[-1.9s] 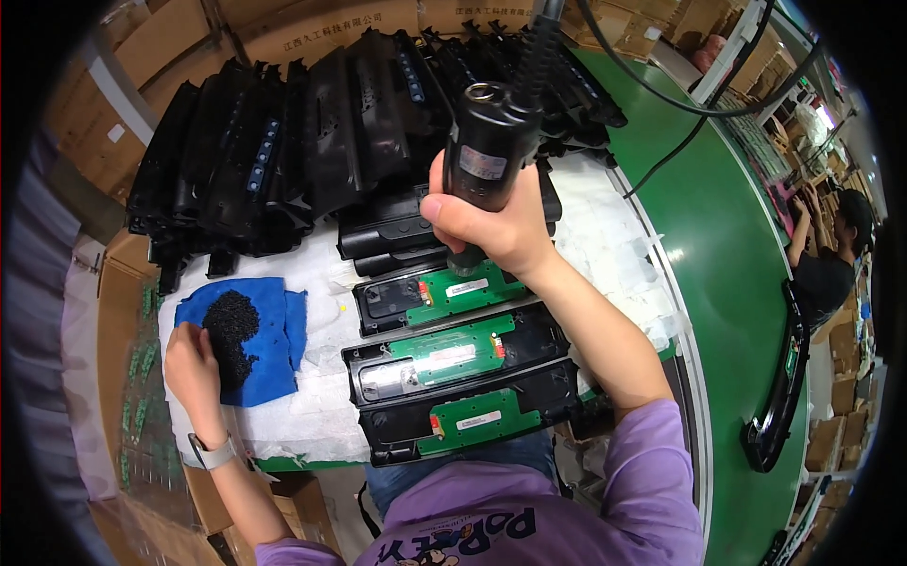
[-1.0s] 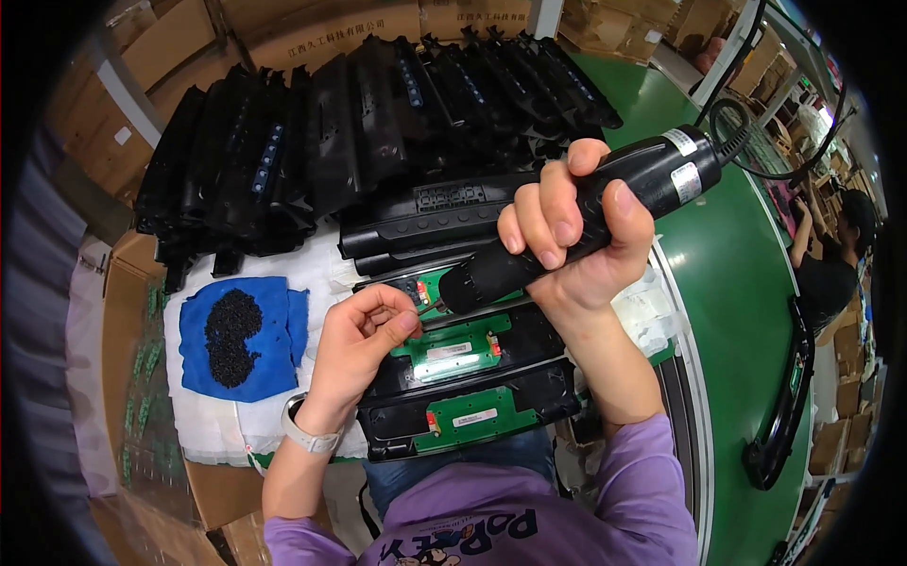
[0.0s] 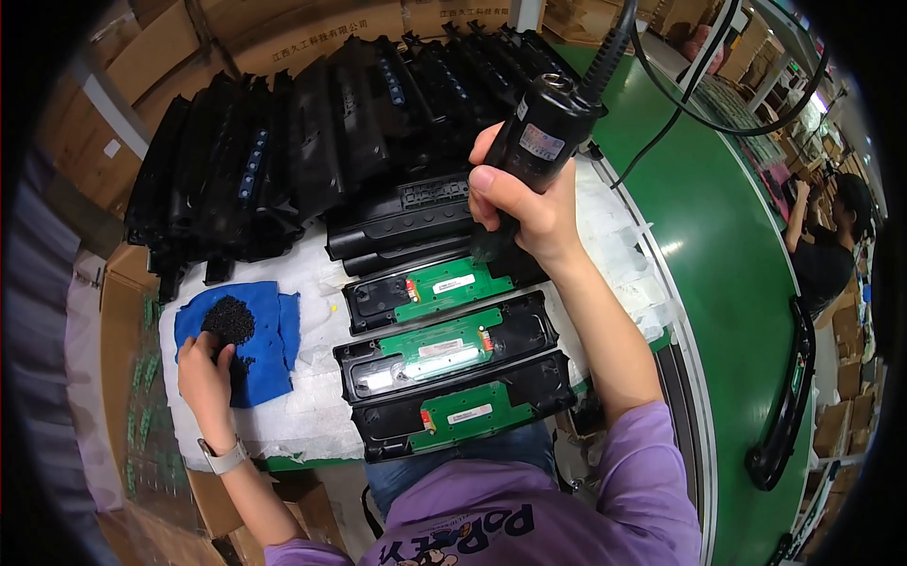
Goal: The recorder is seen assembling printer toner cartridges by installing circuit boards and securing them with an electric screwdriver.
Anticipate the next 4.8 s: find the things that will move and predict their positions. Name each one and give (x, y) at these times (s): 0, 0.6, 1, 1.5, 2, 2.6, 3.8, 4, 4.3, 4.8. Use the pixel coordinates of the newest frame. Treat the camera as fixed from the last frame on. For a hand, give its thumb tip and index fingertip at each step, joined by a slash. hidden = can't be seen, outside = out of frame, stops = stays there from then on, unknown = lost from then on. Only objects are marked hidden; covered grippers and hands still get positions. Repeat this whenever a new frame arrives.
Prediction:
black electric screwdriver: (534, 153) (531, 157) (522, 153) (512, 165) (574, 219) (551, 236) (588, 202) (579, 201) (578, 208) (574, 247)
left hand: (225, 350)/(212, 350) (216, 324)/(213, 329) (222, 321)/(219, 323) (301, 293)/(305, 292) (401, 294)/(415, 294) (408, 314)/(415, 300) (388, 310)/(391, 299) (388, 308)/(391, 299) (388, 303)/(393, 294) (423, 333)/(426, 319)
right hand: (475, 174)/(477, 159) (475, 175)/(479, 156) (465, 172)/(473, 167) (453, 190)/(465, 177) (623, 197)/(574, 161) (596, 217)/(551, 180) (541, 213)/(544, 193) (521, 223)/(533, 204) (515, 233)/(524, 212) (640, 223)/(587, 184)

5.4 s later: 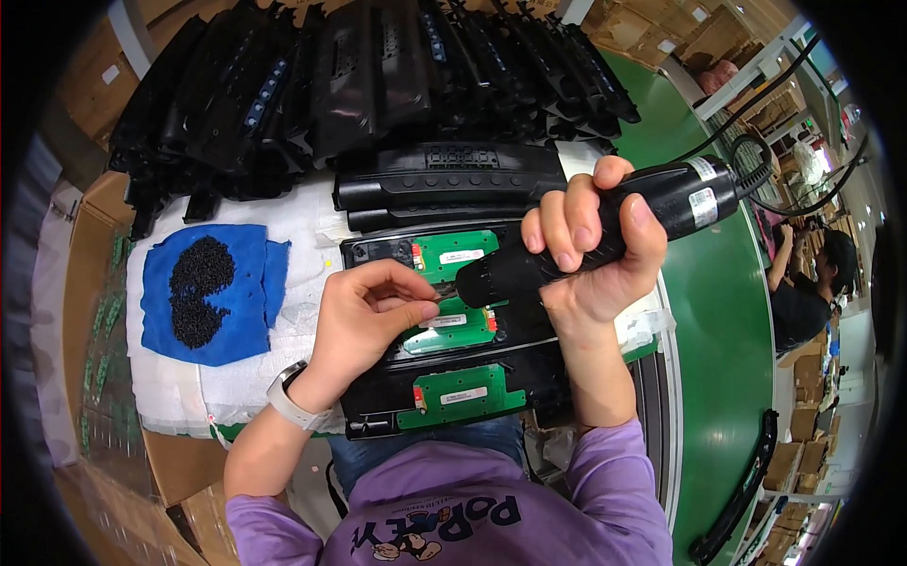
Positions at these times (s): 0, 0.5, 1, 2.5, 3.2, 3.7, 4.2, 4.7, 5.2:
black electric screwdriver: (602, 229) (587, 198) (540, 186) (723, 517) (693, 471) (699, 406) (671, 383) (641, 206) (637, 218)
black panel with green circuit board: (445, 256) (445, 256) (445, 256) (490, 167) (468, 163) stops
black panel with green circuit board: (451, 323) (451, 323) (451, 323) (451, 323) (437, 315) (445, 268) stops
black panel with green circuit board: (455, 393) (455, 393) (455, 393) (455, 393) (452, 391) (465, 333) stops
left hand: (431, 307)/(430, 292) (424, 304)/(420, 282) (421, 294)/(416, 283) (448, 190)/(439, 183) (440, 438)/(440, 354) (432, 349)/(420, 282) (192, 280)/(188, 284) (286, 221)/(295, 232) (415, 275)/(422, 275)
right hand: (644, 199)/(611, 170) (526, 213)/(521, 186) (456, 226)/(475, 209) outside (696, 532)/(676, 522) (689, 466)/(701, 409) (656, 449)/(650, 377) (644, 229)/(589, 160) (701, 225)/(663, 163)

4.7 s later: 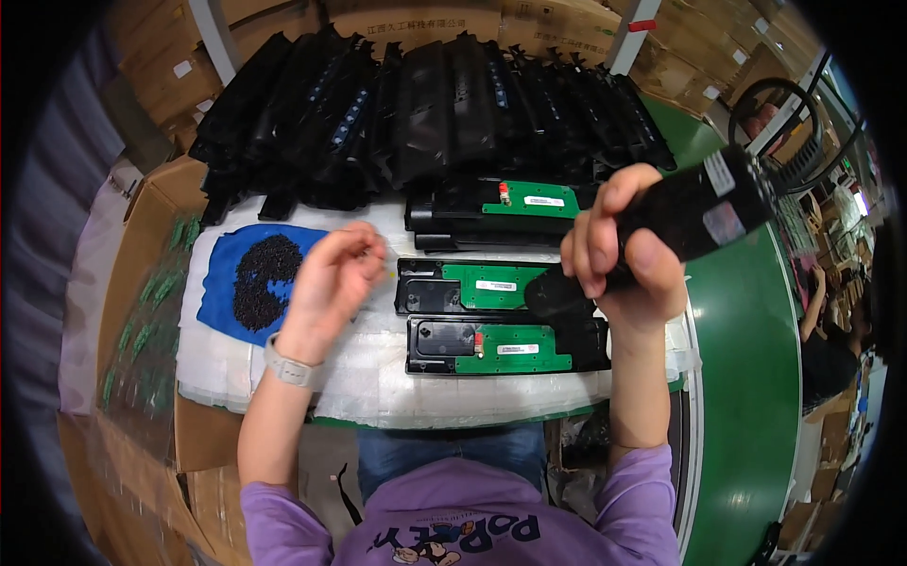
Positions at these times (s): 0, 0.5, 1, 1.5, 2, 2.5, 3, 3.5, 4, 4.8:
black electric screwdriver: (652, 229) (654, 243) (650, 262) (642, 266) (631, 196) (583, 179) (636, 203) (639, 244) (603, 181) (522, 160)
left hand: (364, 228)/(370, 239) (471, 289)/(477, 291) (470, 288)/(482, 297) (469, 294)/(482, 293) (429, 259)/(448, 252) (433, 253)/(445, 257) (452, 260)/(457, 263) (465, 276)/(465, 289) (442, 251)/(451, 265) (421, 241)/(436, 251)
right hand: (651, 244)/(615, 195) (706, 247)/(675, 198) (701, 279)/(669, 216) (689, 277)/(657, 219) (595, 180)/(590, 183) (531, 183)/(541, 189) (598, 197)/(587, 176) (684, 239)/(647, 198) (596, 154)/(569, 142) (469, 174)/(486, 182)

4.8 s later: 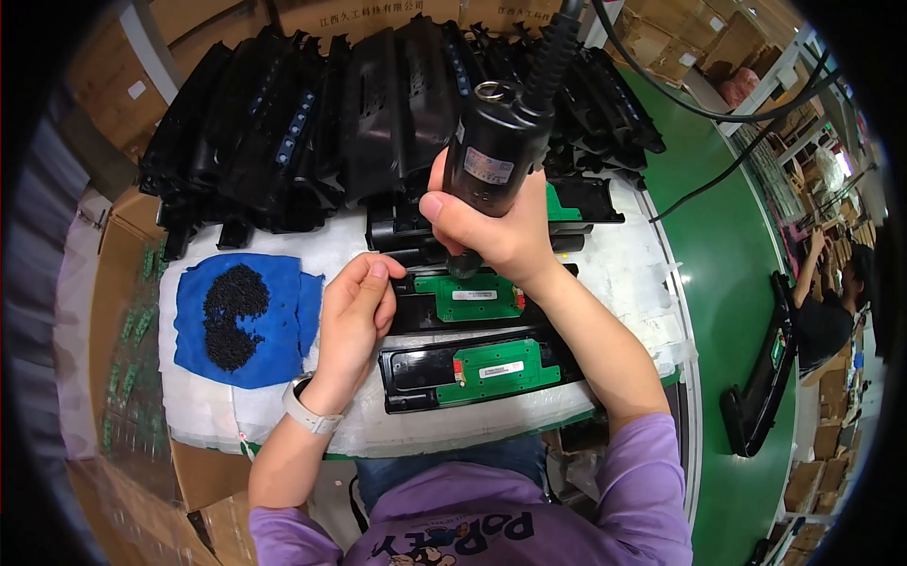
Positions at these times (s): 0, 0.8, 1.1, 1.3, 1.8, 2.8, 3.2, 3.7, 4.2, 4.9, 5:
black electric screwdriver: (489, 170) (606, 198) (591, 195) (581, 194) (562, 177) (508, 186) (619, 196) (593, 195) (495, 207) (596, 192) (617, 186)
left hand: (385, 265)/(403, 273) (416, 285)/(416, 286) (418, 291)/(420, 291) (418, 294)/(425, 299) (394, 275)/(413, 287) (397, 273)/(396, 272) (420, 299)/(415, 309) (418, 292)/(423, 301) (383, 280)/(387, 268) (391, 269)/(399, 275) (411, 284)/(411, 279)
right hand: (426, 195)/(447, 201) (637, 161)/(576, 127) unknown

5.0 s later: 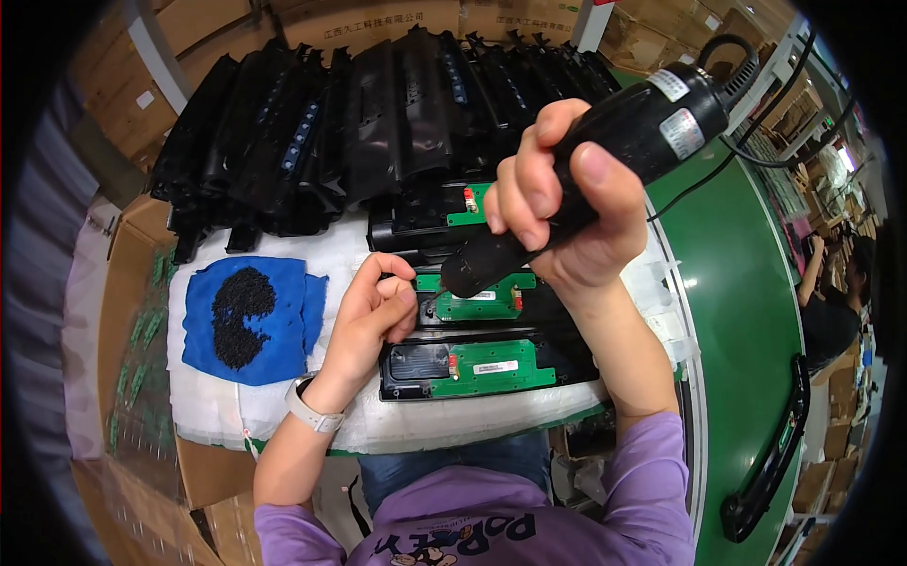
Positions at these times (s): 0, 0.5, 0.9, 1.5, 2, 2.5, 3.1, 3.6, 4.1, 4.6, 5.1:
black electric screwdriver: (592, 173) (590, 186) (590, 192) (567, 186) (581, 207) (573, 210) (528, 209) (624, 240) (621, 254) (608, 251) (611, 213)
left hand: (410, 281)/(411, 277) (417, 292)/(425, 291) (419, 289)/(429, 297) (426, 300)/(432, 305) (445, 323)/(437, 322) (287, 292)/(266, 276) (238, 297)/(237, 303) (426, 317)/(428, 315) (442, 328)/(447, 323) (441, 333)/(444, 327) (395, 291)/(402, 282)
right hand: (593, 149)/(538, 127) (601, 162)/(543, 130) (595, 171)/(539, 135) (577, 137)/(537, 129) (578, 165)/(544, 157) (514, 219)/(513, 202) (464, 242)/(483, 239) (635, 225)/(609, 193) (627, 242)/(604, 198) (603, 238)/(576, 204) (560, 217)/(555, 198)

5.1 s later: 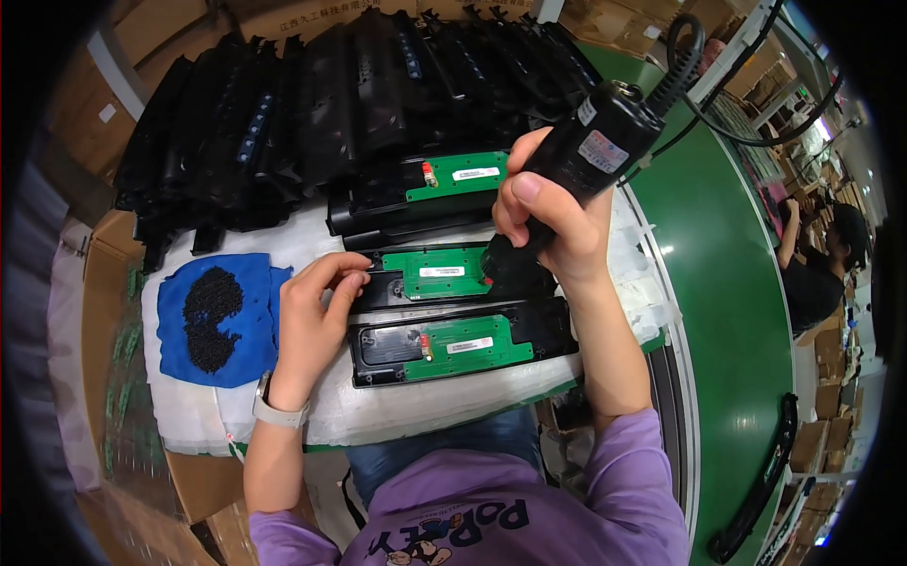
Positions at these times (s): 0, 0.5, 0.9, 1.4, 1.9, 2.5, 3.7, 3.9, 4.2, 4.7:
black electric screwdriver: (574, 173) (546, 177) (595, 202) (559, 215) (412, 147) (396, 143) (462, 139) (601, 169) (591, 196) (587, 195)
left hand: (358, 275)/(364, 265) (377, 289)/(379, 281) (394, 298)/(396, 285) (403, 316)/(404, 299) (226, 321)/(207, 315) (204, 304)/(202, 308) (349, 242)/(360, 247) (380, 257)/(391, 259) (406, 282)/(407, 275) (399, 285)/(405, 270)
right hand: (519, 180)/(513, 162) (475, 211)/(490, 203) (598, 192)/(555, 159) (581, 179)/(550, 157) (349, 180)/(360, 163) (335, 175)/(346, 162) (389, 175)/(389, 139) (608, 153)/(553, 111) (632, 176)/(583, 138) (604, 160)/(567, 135)

